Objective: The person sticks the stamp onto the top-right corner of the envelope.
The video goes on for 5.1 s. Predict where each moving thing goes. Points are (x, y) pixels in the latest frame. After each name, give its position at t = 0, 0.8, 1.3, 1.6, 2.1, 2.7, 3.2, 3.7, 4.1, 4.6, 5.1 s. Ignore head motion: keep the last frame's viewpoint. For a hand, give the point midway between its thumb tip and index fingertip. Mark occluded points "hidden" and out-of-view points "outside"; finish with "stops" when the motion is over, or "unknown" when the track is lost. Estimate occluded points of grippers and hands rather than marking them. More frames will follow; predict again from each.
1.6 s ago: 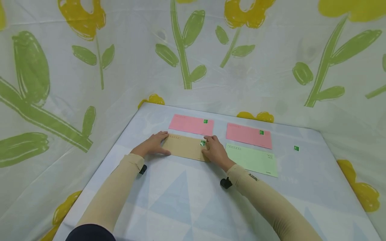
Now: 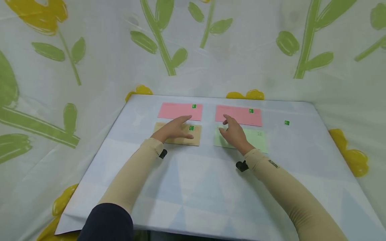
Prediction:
left hand: (191, 127) (211, 130) (218, 134) (219, 135) stops
right hand: (221, 122) (247, 123) (262, 125) (270, 125) (282, 125) (290, 124) stops

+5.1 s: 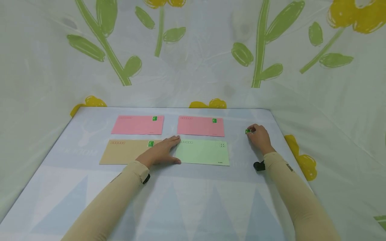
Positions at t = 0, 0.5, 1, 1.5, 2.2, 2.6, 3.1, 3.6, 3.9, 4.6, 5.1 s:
small green postage stamp: (248, 131) (248, 132) (247, 133) (244, 132) (237, 134) (233, 136) (227, 139) (221, 142) (219, 143) (217, 145) (217, 145)
right hand: (248, 132) (248, 132) (248, 132) (246, 131) (239, 132) (235, 133) (228, 137) (222, 139) (220, 140) (218, 143) (218, 144)

